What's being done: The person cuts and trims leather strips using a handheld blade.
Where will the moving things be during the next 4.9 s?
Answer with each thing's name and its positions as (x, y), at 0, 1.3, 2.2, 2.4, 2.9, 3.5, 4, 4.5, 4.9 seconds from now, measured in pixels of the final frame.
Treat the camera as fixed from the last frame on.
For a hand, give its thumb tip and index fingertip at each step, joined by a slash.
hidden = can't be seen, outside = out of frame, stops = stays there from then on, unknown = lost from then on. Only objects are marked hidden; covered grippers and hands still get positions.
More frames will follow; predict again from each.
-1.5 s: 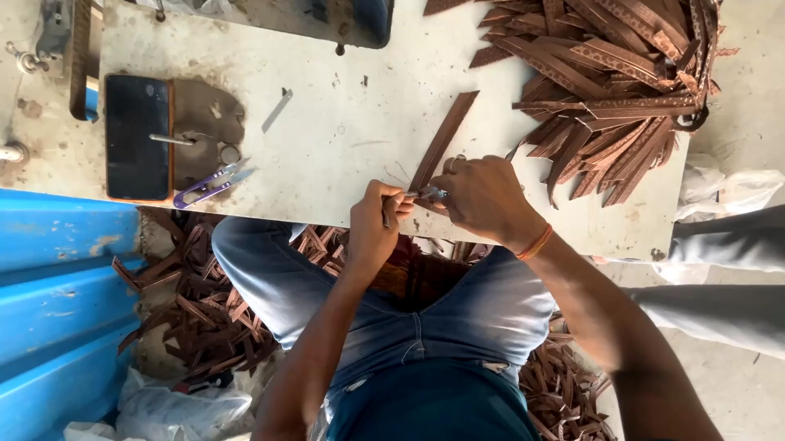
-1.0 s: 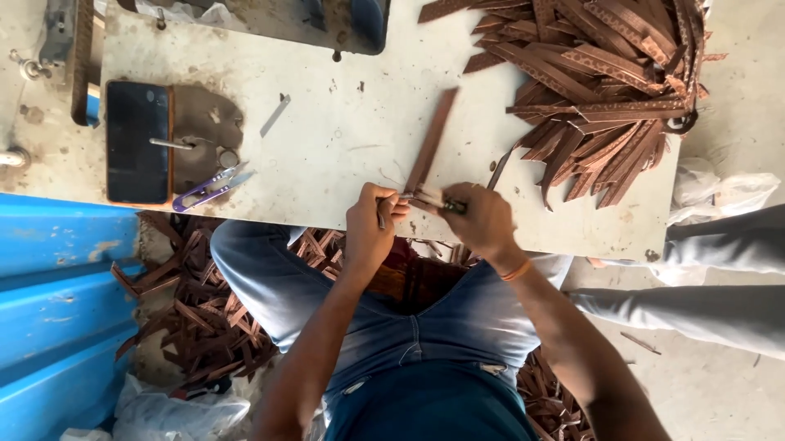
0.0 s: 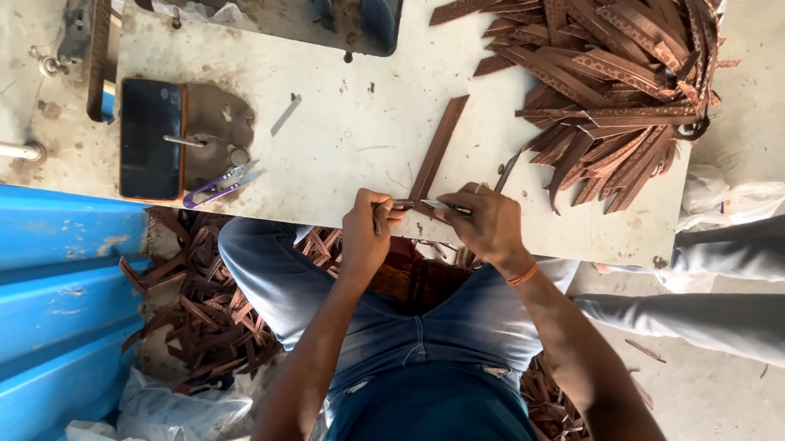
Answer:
black-handled thread snips: (446, 207) hidden (536, 170) (583, 159) (570, 171) (512, 229) (457, 199) (473, 213) (450, 204)
V-shaped brown leather strap: (428, 169) (267, 333) hidden hidden hidden hidden hidden hidden hidden
V-shaped brown leather strap: hidden hidden (525, 147) (551, 167) (526, 177) (467, 213) (425, 163) (426, 173) (431, 176)
left hand: (386, 201)/(387, 201) (387, 262)/(378, 252) (398, 253)/(396, 252) (397, 252)/(395, 250) (457, 284)/(456, 276) (474, 242)/(482, 227) (437, 209)/(428, 185) (423, 199)/(425, 191) (419, 203)/(418, 200)
right hand: (438, 209)/(443, 201) (389, 264)/(371, 235) (531, 156)/(540, 141) (568, 151)/(574, 135) (550, 168)/(566, 173) (492, 221)/(487, 223) (444, 190)/(447, 187) (456, 215)/(468, 210) (451, 209)/(452, 196)

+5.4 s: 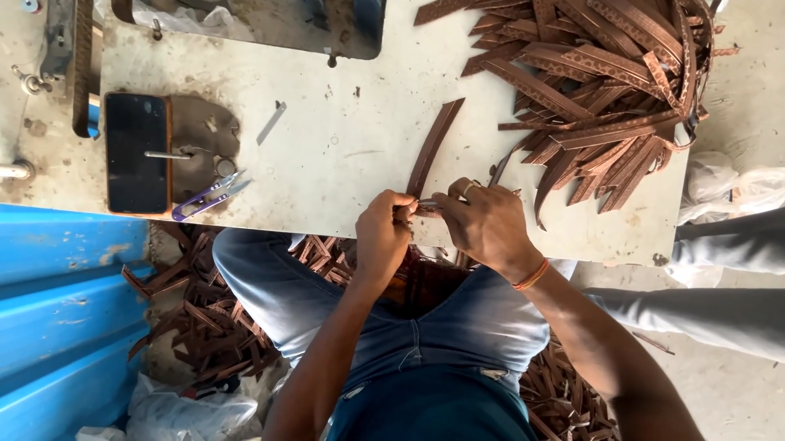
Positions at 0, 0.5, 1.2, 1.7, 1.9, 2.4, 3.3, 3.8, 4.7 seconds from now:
black-handled thread snips: (430, 205) (437, 205) (461, 207) (453, 207) (428, 206) (444, 199) (427, 206) (424, 207) (315, 283)
V-shaped brown leather strap: (418, 176) (417, 176) (417, 180) (417, 177) (421, 179) (422, 181) (422, 182) (418, 179) (230, 326)
left hand: (404, 211)/(407, 202) (400, 212)/(402, 207) (401, 212)/(403, 210) (397, 213)/(397, 207) (398, 216)/(399, 208) (397, 216)/(398, 209) (385, 217)/(386, 211) (380, 218)/(383, 210) (384, 259)/(385, 256)
right hand: (440, 208)/(438, 201) (439, 208)/(442, 199) (438, 214)/(455, 187) (443, 208)/(447, 190) (436, 213)/(434, 196) (444, 203)/(445, 195) (424, 210)/(427, 201) (425, 212)/(429, 204) (343, 289)/(312, 259)

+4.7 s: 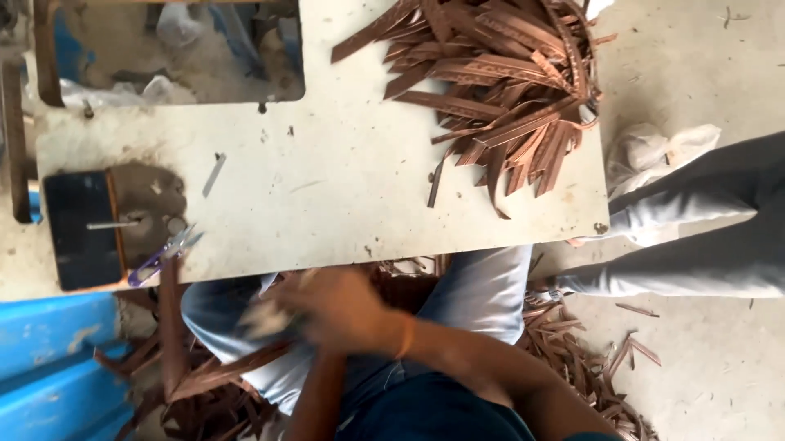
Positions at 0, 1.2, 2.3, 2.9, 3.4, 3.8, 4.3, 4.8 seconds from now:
black-handled thread snips: (272, 318) (453, 231) (400, 221) (403, 224) (404, 229) (407, 226) (404, 224) (396, 236)
V-shaped brown leather strap: hidden (362, 226) (357, 206) (356, 210) (363, 211) (358, 207) (362, 204) (367, 211)
left hand: (350, 281)/(352, 278) (363, 231)/(365, 228) (363, 237)/(361, 226) (353, 246)/(359, 231) (357, 245)/(358, 237) (375, 233)/(357, 229) (366, 220)/(358, 221) (361, 229)/(355, 233)
right hand: (302, 318)/(265, 296) (432, 216)/(433, 213) (394, 228)/(396, 216) (391, 230)/(393, 208) (387, 238)/(388, 216) (387, 231)/(395, 205) (376, 231)/(381, 211) (383, 237)/(389, 225)

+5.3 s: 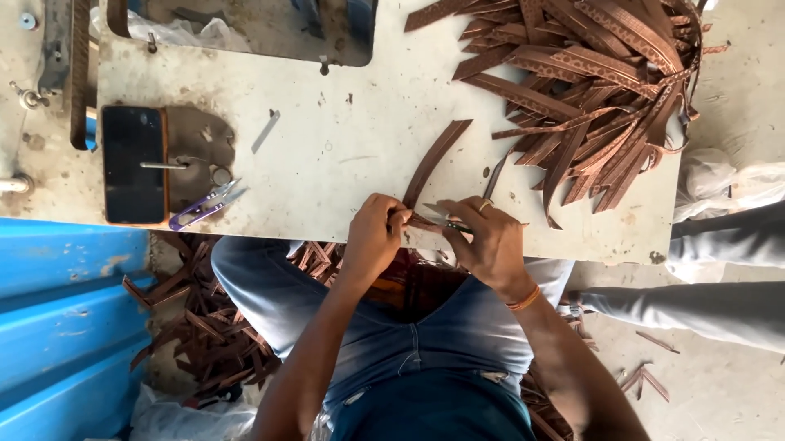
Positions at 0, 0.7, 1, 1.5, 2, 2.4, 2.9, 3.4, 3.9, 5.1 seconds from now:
black-handled thread snips: (449, 222) (442, 212) (428, 215) (424, 213) (436, 225) (454, 217) (436, 214) (430, 210) (456, 215) (443, 220)
V-shaped brown leather strap: (415, 190) (415, 188) (415, 189) (415, 188) (423, 200) (428, 193) (420, 188) (418, 185) (430, 195) (422, 192)
left hand: (408, 213)/(403, 217) (406, 212)/(400, 215) (407, 222)/(400, 215) (411, 218)/(404, 214) (414, 221)/(405, 219) (408, 224)/(401, 217) (408, 214)/(402, 215) (406, 219)/(402, 217) (392, 226)/(394, 220) (374, 226)/(377, 228)
right hand: (439, 226)/(442, 204) (442, 215)/(441, 210) (441, 218)/(436, 207) (439, 217)/(431, 205) (443, 224)/(439, 216) (456, 219)/(451, 210) (441, 220)/(443, 204) (441, 212)/(433, 203) (455, 214)/(454, 213) (438, 216)/(439, 214)

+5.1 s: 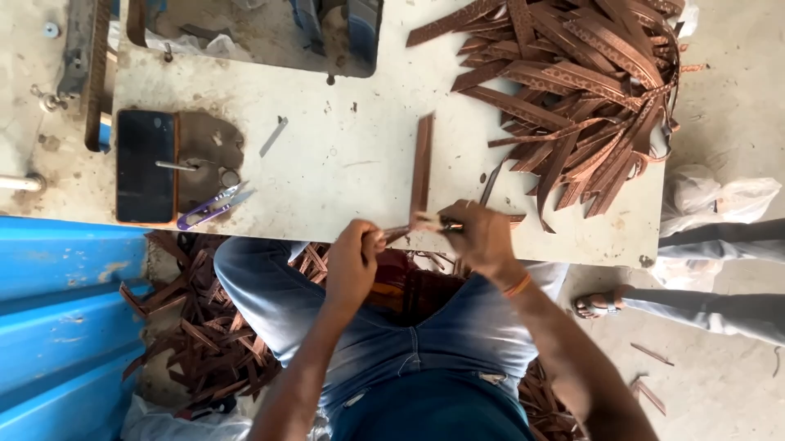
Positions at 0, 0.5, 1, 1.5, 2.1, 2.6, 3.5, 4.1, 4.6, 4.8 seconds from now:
black-handled thread snips: (442, 224) (480, 217) (532, 201) (588, 183) (453, 220) (462, 226) (438, 219) (435, 216) (431, 213) (429, 212)
V-shaped brown leather strap: (421, 198) (456, 193) (233, 350) hidden hidden hidden hidden hidden hidden hidden
V-shaped brown leather strap: (521, 113) (521, 113) (521, 113) (541, 158) (412, 208) (423, 201) (427, 189) (421, 188) stops
left hand: (374, 231)/(378, 233) (325, 268)/(335, 274) (400, 265)/(391, 261) (417, 296)/(415, 287) (414, 223)/(416, 243) (430, 226)/(415, 208) (415, 210)/(417, 209) (406, 207)/(411, 208) (411, 211)/(413, 211) (411, 212)/(414, 212)
right hand: (436, 220)/(438, 219) (478, 229)/(470, 213) (458, 218)/(441, 201) (567, 181)/(570, 169) (450, 222)/(441, 194) (456, 217)/(456, 211) (448, 224)/(445, 212) (436, 222)/(438, 215) (441, 218)/(437, 206) (447, 211)/(437, 204)

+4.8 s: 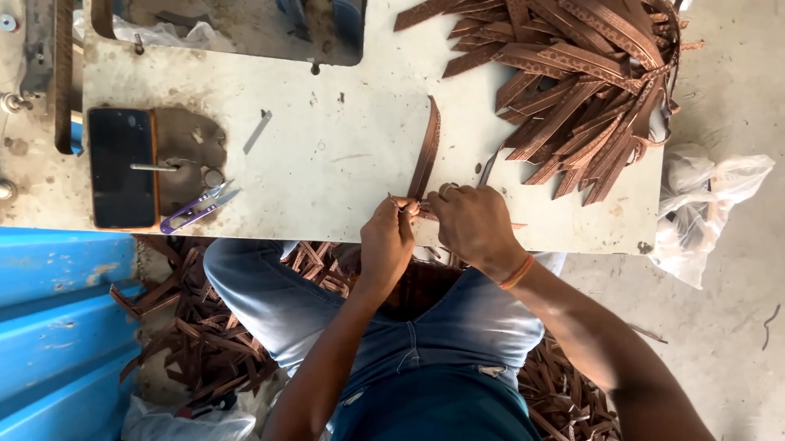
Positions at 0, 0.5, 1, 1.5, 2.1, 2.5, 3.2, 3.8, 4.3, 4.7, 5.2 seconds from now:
black-handled thread snips: (427, 206) (451, 211) (434, 210) (434, 211) (456, 215) (430, 214) (420, 259) (513, 213) (618, 161) (480, 188) (497, 188)
V-shaped brown leather strap: (420, 179) (427, 187) (426, 185) (430, 190) (425, 195) (428, 191) (397, 219) hidden hidden hidden hidden
V-shaped brown leather strap: hidden hidden hidden hidden hidden hidden hidden (668, 105) (565, 137) (458, 189) (441, 194)
left hand: (408, 206)/(411, 206) (399, 207)/(404, 209) (401, 205)/(399, 207) (401, 207)/(400, 210) (380, 208)/(386, 210) (384, 209)/(387, 211) (357, 284)/(361, 284) (406, 257)/(405, 256) (432, 280)/(432, 274) (448, 302)/(448, 304) (427, 222)/(432, 204)
right hand: (445, 204)/(434, 198) (447, 213)/(449, 207) (444, 216)/(442, 201) (440, 212)/(443, 208) (449, 216)/(452, 201) (426, 222)/(428, 208) (413, 269)/(405, 247) (661, 109)/(665, 113) (617, 141)/(618, 125) (475, 184)/(467, 173) (480, 188)/(483, 185)

